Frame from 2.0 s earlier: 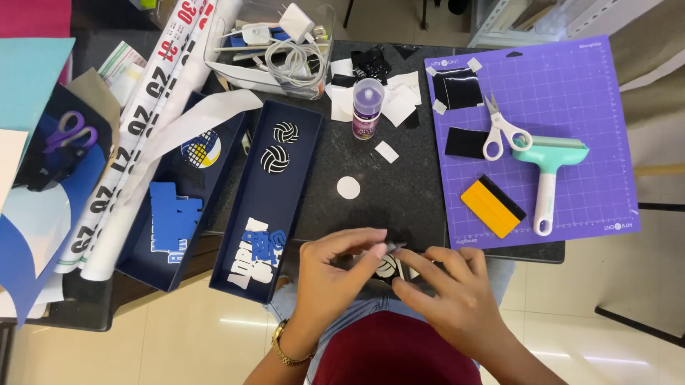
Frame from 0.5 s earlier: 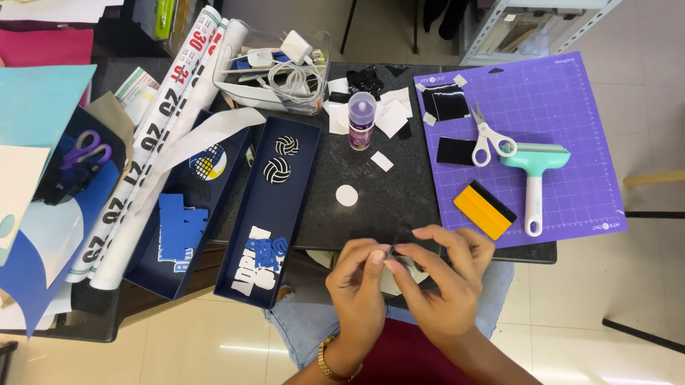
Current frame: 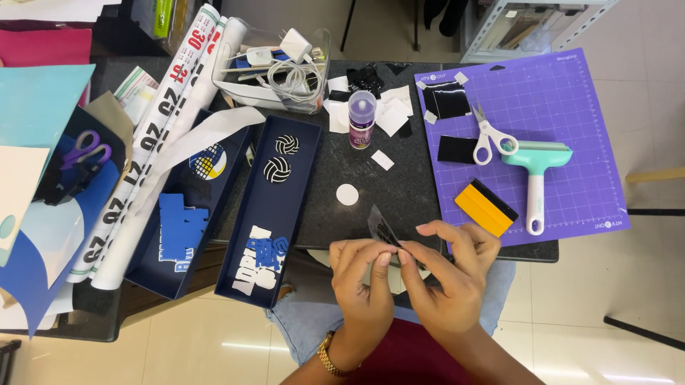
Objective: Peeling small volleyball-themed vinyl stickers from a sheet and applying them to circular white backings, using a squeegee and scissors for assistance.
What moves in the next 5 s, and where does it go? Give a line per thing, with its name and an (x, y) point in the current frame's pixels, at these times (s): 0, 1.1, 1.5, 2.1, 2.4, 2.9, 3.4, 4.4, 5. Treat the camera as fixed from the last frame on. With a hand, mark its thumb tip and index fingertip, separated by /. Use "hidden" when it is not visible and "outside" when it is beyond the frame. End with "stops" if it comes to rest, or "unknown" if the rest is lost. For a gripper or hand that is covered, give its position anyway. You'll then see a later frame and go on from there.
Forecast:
clear film with black volleyball decal: (384, 231) (410, 243) (412, 244) (406, 248) (405, 245) (409, 265) (409, 261) (406, 254) (410, 261)
left hand: (384, 251)/(397, 249) (378, 246)/(396, 243) (393, 248)/(401, 250) (387, 245)/(394, 233) (385, 250)/(385, 234) (380, 265)/(372, 266) (385, 266)/(373, 265) (397, 264)/(371, 243) (394, 262)/(368, 237)
right hand: (405, 245)/(400, 245) (419, 243)/(416, 244) (404, 253)/(408, 256) (417, 246)/(423, 249) (411, 253)/(417, 258) (398, 285)/(402, 285) (400, 277)/(404, 280) (417, 264)/(421, 272) (411, 276)/(421, 283)

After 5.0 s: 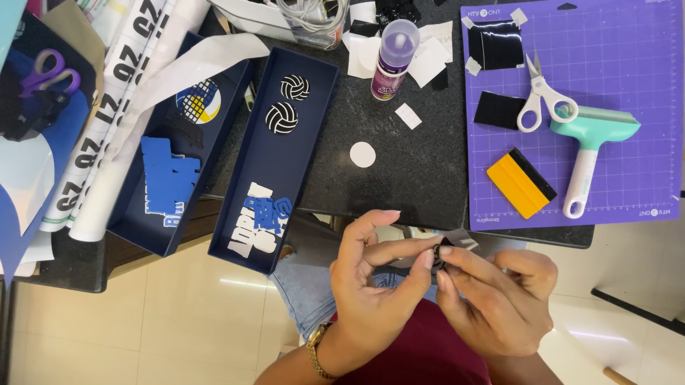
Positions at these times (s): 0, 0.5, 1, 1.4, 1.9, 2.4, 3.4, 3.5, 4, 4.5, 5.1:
clear film with black volleyball decal: (445, 252) (446, 251) (443, 257) (443, 257) (445, 259) (425, 246) (419, 224) (419, 224) (374, 211) (367, 197) (364, 195)
black excess vinyl outline: hidden hidden hidden hidden hidden (448, 253) (482, 219) (488, 219) (429, 98) (427, 49) (427, 42)
left hand: (427, 254)/(398, 220) (428, 260)/(399, 217) (429, 254)/(398, 212) (429, 253)/(397, 214) (435, 256)/(397, 211) (410, 237)/(378, 193) (402, 216)/(373, 180) (402, 215)/(372, 180) (357, 207)/(328, 179) (351, 192)/(327, 167) (350, 192)/(323, 165)
right hand: (443, 268)/(452, 277) (446, 268)/(459, 277) (444, 275)/(455, 281) (452, 271)/(458, 280) (450, 272)/(460, 279) (470, 262)/(470, 264) (508, 227)/(504, 227) (518, 230)/(506, 226) (429, 82)/(439, 84) (419, 52)/(443, 25) (455, 48)/(451, 38)

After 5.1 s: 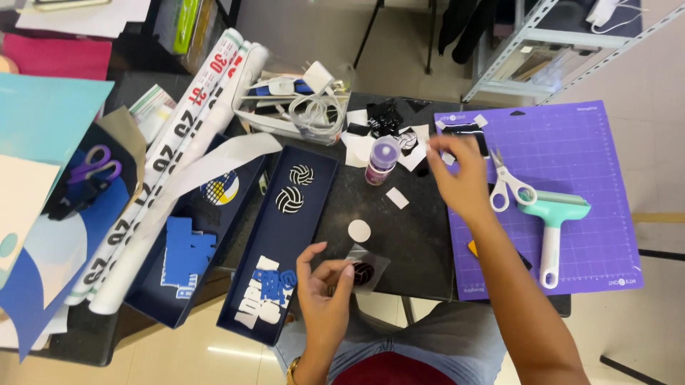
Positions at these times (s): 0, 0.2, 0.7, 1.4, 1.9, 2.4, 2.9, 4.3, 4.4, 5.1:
clear film with black volleyball decal: (362, 272) (376, 274) (424, 336) (428, 332) (414, 315) (420, 335) (412, 329) (404, 316) (402, 304) (453, 267)
left hand: (349, 269)/(327, 246) (363, 270)/(341, 247) (417, 360)/(406, 365) (398, 330)/(397, 340) (388, 330)/(398, 333) (384, 344)/(389, 346) (379, 342)/(382, 342) (382, 331)/(377, 328) (374, 316)/(376, 311) (379, 257)/(372, 243)
right hand: (431, 152)/(427, 145) (428, 247)/(424, 269) (445, 332)/(440, 328) (451, 328)/(448, 318) (462, 343)/(453, 296) (424, 356)/(430, 302) (442, 342)/(445, 295) (433, 304)/(435, 300) (430, 297)/(436, 294) (480, 271)/(488, 265)

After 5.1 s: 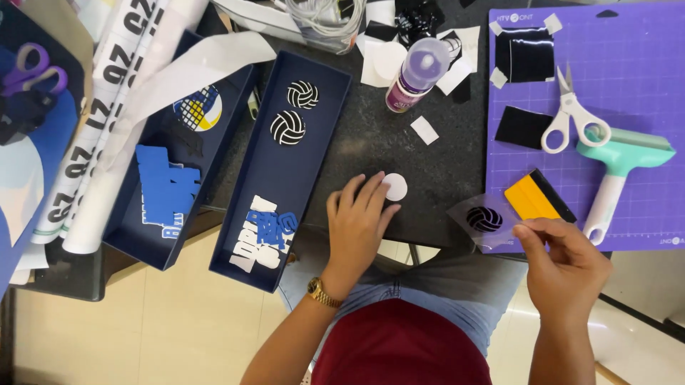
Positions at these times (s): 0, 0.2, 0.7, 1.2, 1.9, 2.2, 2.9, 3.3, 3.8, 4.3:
clear film with black volleyball decal: (484, 219) (487, 221) (499, 227) (497, 237) (491, 230) (502, 228) (491, 230) (447, 238) (430, 218) (428, 213)
white circular backing: (394, 187) (395, 182) (373, 183) (431, 215) (428, 213) (428, 211) (424, 216) stops
left hand: (395, 203)/(388, 187) (393, 196)/(389, 164) (357, 186)/(369, 179) (421, 207)/(428, 199) (417, 229)/(423, 199) (413, 227)/(421, 219) (433, 256)/(424, 224) (422, 240)/(422, 237) (413, 221)/(406, 226) (412, 217)/(404, 223)
right hand: (518, 227)/(530, 221) (522, 229)/(532, 225) (534, 234)/(544, 228) (531, 245)/(541, 237) (520, 234)/(533, 230) (534, 233)/(547, 231) (521, 234)/(534, 231) (468, 242)/(479, 238) (447, 213)/(457, 210) (448, 207)/(455, 204)

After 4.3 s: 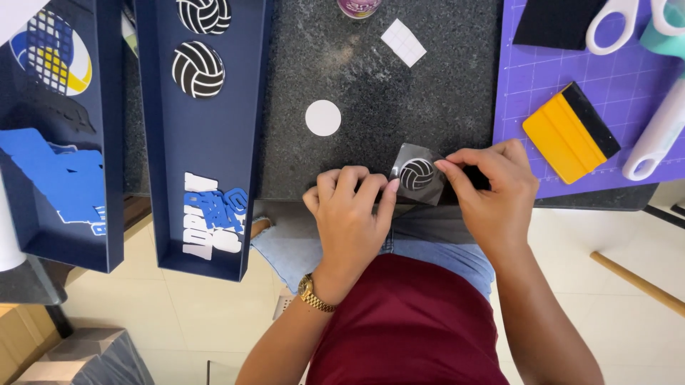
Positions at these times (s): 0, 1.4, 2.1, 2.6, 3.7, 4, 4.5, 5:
yellow squeegee with black edge: (570, 133) (570, 133) (570, 133) (570, 133) (537, 150) (428, 167) (425, 169) (460, 167)
left hand: (396, 180)/(386, 189) (396, 181)/(383, 193) (396, 182)/(384, 194) (396, 182)/(384, 195) (404, 223)/(405, 201) (397, 224)/(404, 204) (396, 220)/(405, 202) (402, 220)/(410, 198)
right hand: (443, 159)/(453, 155) (441, 159)/(449, 157) (439, 159)/(447, 156) (441, 158)/(447, 156) (507, 160)/(551, 126) (407, 180)/(423, 133) (407, 177)/(427, 133) (439, 170)/(478, 130)

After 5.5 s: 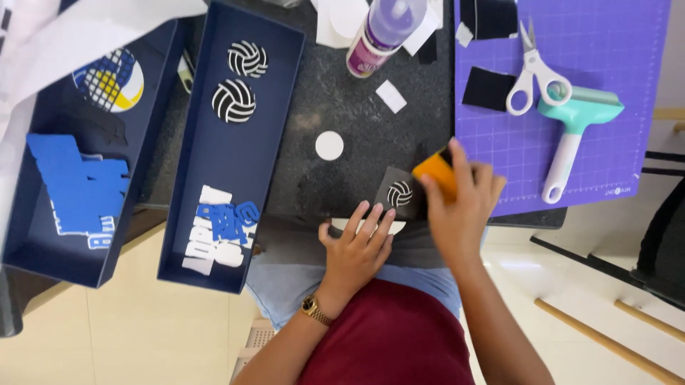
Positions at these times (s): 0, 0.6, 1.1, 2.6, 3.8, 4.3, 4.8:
clear film with black volleyball decal: (400, 194) (400, 194) (400, 194) (400, 194) (406, 200) (440, 260) (477, 319)
white circular backing: (400, 194) (400, 194) (400, 194) (400, 194) (407, 203) (441, 268) (484, 345)
yellow squeegee with black edge: (440, 174) (408, 203) (406, 190) (502, 173) (512, 193) stops
left hand: (388, 234)/(396, 214) (386, 235)/(394, 216) (381, 239)/(390, 226) (373, 239)/(385, 226) (384, 253)/(392, 240) (406, 280)/(419, 262) outside/(474, 379)
right hand: (421, 177)/(451, 143) (393, 210)/(412, 175) (392, 191)/(416, 157) (468, 172)/(484, 148) (406, 193)/(411, 197) (440, 314)/(451, 327) (466, 371)/(496, 356)

